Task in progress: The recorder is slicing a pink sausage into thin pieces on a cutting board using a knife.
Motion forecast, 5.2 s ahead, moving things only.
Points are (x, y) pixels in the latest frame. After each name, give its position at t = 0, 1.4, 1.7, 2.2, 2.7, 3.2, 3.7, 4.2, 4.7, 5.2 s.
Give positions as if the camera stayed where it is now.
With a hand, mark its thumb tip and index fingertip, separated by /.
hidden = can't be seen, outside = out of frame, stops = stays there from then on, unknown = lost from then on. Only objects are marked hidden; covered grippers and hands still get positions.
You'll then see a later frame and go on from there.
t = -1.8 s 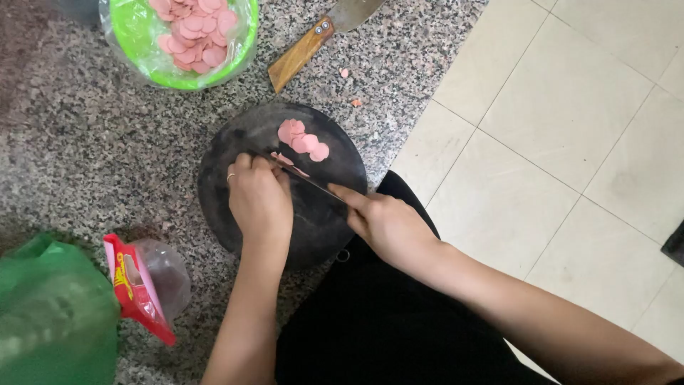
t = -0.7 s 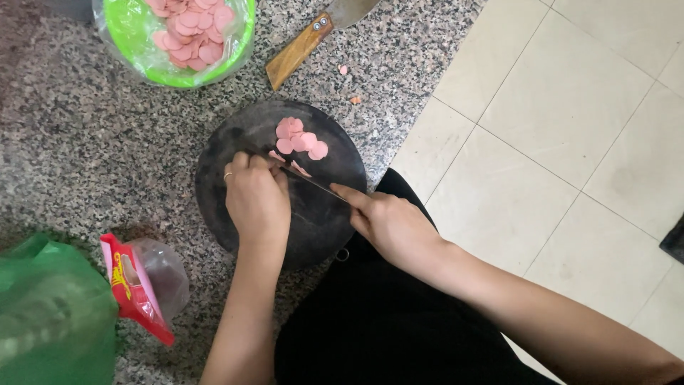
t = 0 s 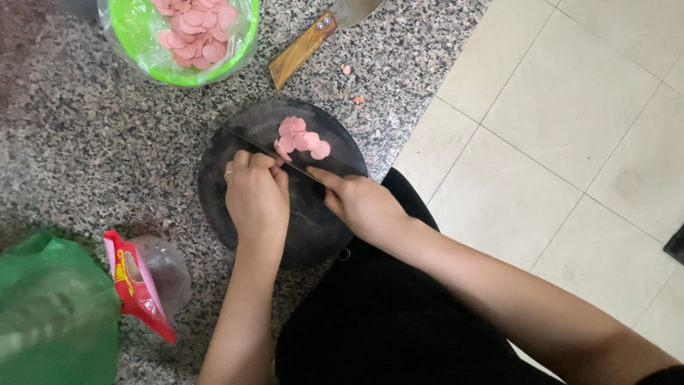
dark-bladed knife with wooden handle: (293, 166) (314, 183) (289, 166) (312, 183) (292, 170) (280, 170) (303, 150) (308, 178) (313, 177) (325, 188)
pink sausage: (278, 163) (274, 167) (274, 164) (272, 169) (273, 166) (267, 172) (269, 165) (260, 174) (277, 160) (277, 167)
left hand: (276, 175)/(274, 173) (278, 178)/(270, 178) (276, 177)/(271, 176) (275, 177)/(271, 176) (276, 177)/(269, 176) (269, 179)/(267, 179) (268, 176)/(268, 175) (256, 185)/(256, 185) (279, 172)/(272, 166) (277, 170)/(274, 176)
right hand: (332, 194)/(314, 173) (356, 212)/(338, 189) (329, 195)/(310, 175) (355, 214)/(336, 190) (330, 200)/(311, 176) (320, 201)/(304, 179) (340, 188)/(321, 165) (346, 210)/(329, 188) (349, 206)/(330, 183) (372, 216)/(351, 194)

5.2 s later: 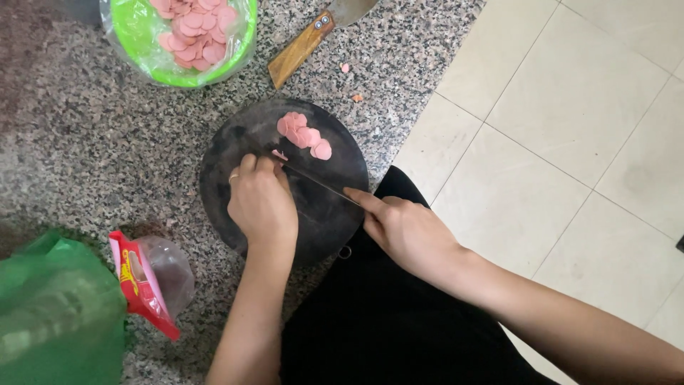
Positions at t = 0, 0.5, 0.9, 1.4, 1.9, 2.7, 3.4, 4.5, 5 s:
dark-bladed knife with wooden handle: (326, 187) (315, 184) (286, 169) (322, 187) (296, 173) (314, 185) (306, 182) (285, 171) (312, 189)
left hand: (279, 169)/(275, 175) (280, 180)/(278, 186) (279, 179)/(277, 179) (286, 178)/(277, 182) (282, 178)/(277, 180) (283, 182)/(276, 179) stops
right hand: (372, 216)/(352, 193) (359, 212)/(339, 189) (323, 196)/(306, 172) (369, 218)/(348, 196) (333, 199)/(317, 177) (357, 214)/(338, 191) (350, 211)/(329, 188) (321, 199)/(305, 176) (356, 221)/(336, 193)

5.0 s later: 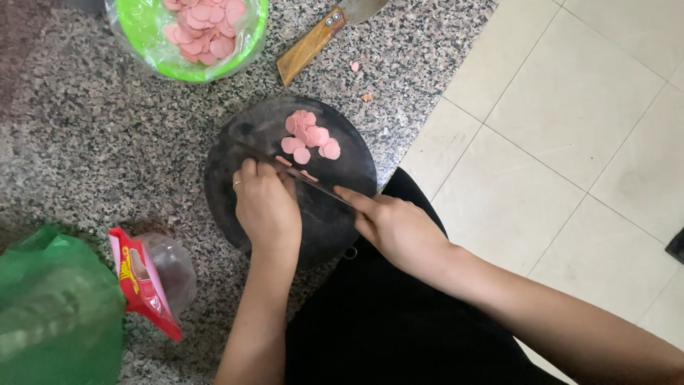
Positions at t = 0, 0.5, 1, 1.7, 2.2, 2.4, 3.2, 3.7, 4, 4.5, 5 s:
dark-bladed knife with wooden handle: (317, 186) (296, 173) (303, 178) (292, 171) (306, 180) (289, 169) (310, 184) (288, 168) (310, 180) (312, 185) (285, 170)
right hand: (362, 218)/(341, 190) (336, 202)/(318, 180) (344, 207)/(325, 184) (330, 199)/(312, 177) (345, 208)/(327, 185) (328, 198)/(310, 174) (355, 215)/(333, 190) (323, 197)/(305, 174) (354, 211)/(333, 190) (356, 216)/(335, 192) (324, 197)/(304, 175)

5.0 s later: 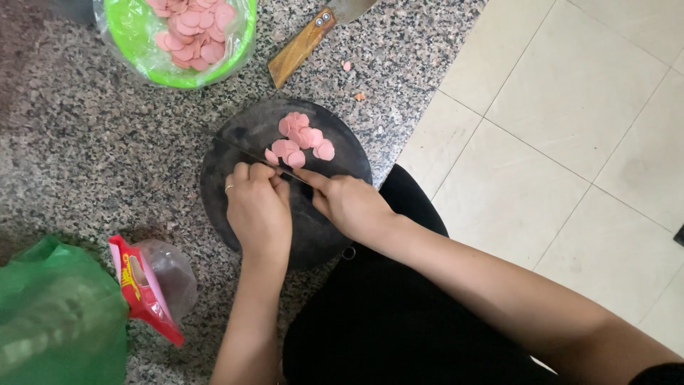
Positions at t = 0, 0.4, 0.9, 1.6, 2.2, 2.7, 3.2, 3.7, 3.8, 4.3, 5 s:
dark-bladed knife with wooden handle: (281, 170) (316, 190) (287, 172) (317, 190) (288, 176) (275, 171) (299, 157) (342, 114) (363, 119) (361, 138) (269, 64)
pink sausage: (276, 175) (275, 177) (277, 176) (276, 178) (273, 181) (272, 184) (268, 181) (244, 195) (239, 198) stops
small pile of pink sausage slices: (299, 140) (299, 140) (299, 140) (299, 140) (299, 140) (299, 140) (299, 140) (299, 140) (292, 126) (298, 124) (148, 2)
left hand: (277, 183)/(273, 183) (279, 187)/(272, 185) (278, 184)/(273, 183) (280, 187)/(272, 186) (276, 185)/(271, 187) (273, 187)/(271, 185) (280, 170)/(273, 167) (294, 157)/(258, 131) (313, 161)/(279, 122) (307, 147)/(269, 110) (199, 26)/outside
right hand: (320, 196)/(301, 174) (360, 220)/(341, 195) (327, 196)/(307, 176) (363, 219)/(341, 193) (327, 203)/(307, 181) (315, 201)/(297, 178) (345, 186)/(328, 162) (375, 158)/(361, 137) (388, 143)/(383, 145) (378, 149)/(385, 161) (287, 98)/(288, 91)

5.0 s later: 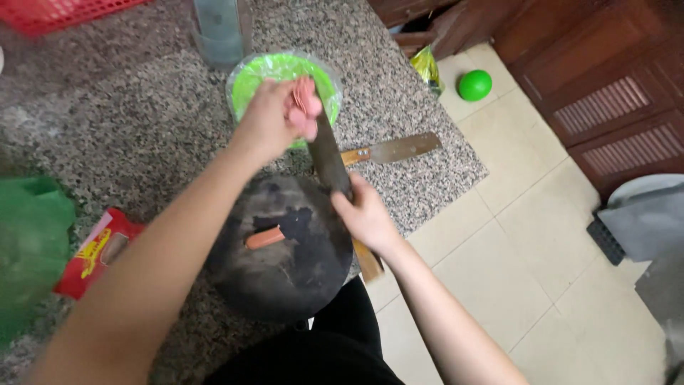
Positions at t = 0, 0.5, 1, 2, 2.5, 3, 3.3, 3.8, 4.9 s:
dark-bladed knife with wooden handle: (333, 171) (333, 138) (385, 187) (329, 223) (336, 217) (350, 210) (352, 207) (355, 209) (349, 225)
pink sausage: (264, 237) (264, 237) (264, 237) (272, 233) (276, 231) (280, 225) (274, 220) (282, 219) (304, 223)
left hand: (303, 131)/(298, 86) (337, 130)/(330, 102) (282, 178)/(280, 158) (281, 231)/(274, 209) (283, 232)/(275, 212) (293, 237)/(284, 215) (291, 232)/(282, 208) (284, 226)/(284, 207) (299, 234)/(300, 212)
right hand: (333, 195)/(332, 193) (335, 158)/(333, 157) (379, 212)/(380, 209) (325, 239)/(332, 241) (331, 225)/(335, 241) (343, 218)/(344, 236) (344, 215)/(346, 231) (347, 220)/(344, 233) (339, 243)/(339, 243)

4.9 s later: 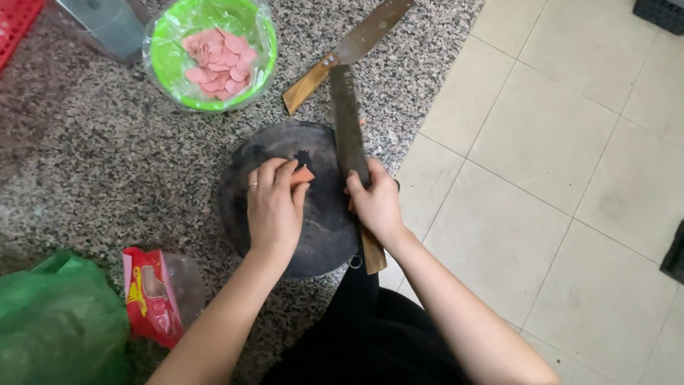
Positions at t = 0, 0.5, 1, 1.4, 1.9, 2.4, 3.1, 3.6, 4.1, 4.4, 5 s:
dark-bladed knife with wooden handle: (352, 153) (333, 189) (333, 202) (337, 204) (339, 207) (334, 202) (315, 182) (341, 212) (328, 197) (317, 185) (342, 211)
left hand: (308, 187)/(298, 167) (308, 172)/(304, 179) (302, 181)/(298, 184) (306, 178)/(301, 188) (306, 185)/(304, 190) (308, 182)/(302, 192) (308, 190)/(304, 195) (308, 179)/(302, 196) (308, 184)/(301, 194) (308, 187)/(302, 192) (306, 191)/(299, 196)
right hand: (351, 175)/(352, 175) (350, 220)/(342, 193) (363, 236)/(350, 209) (365, 236)/(354, 215) (369, 241)/(357, 221) (362, 233)/(351, 216) (340, 210)/(330, 191) (371, 245)/(359, 225) (355, 225)/(344, 209) (341, 211)/(332, 192) (373, 245)/(360, 225)

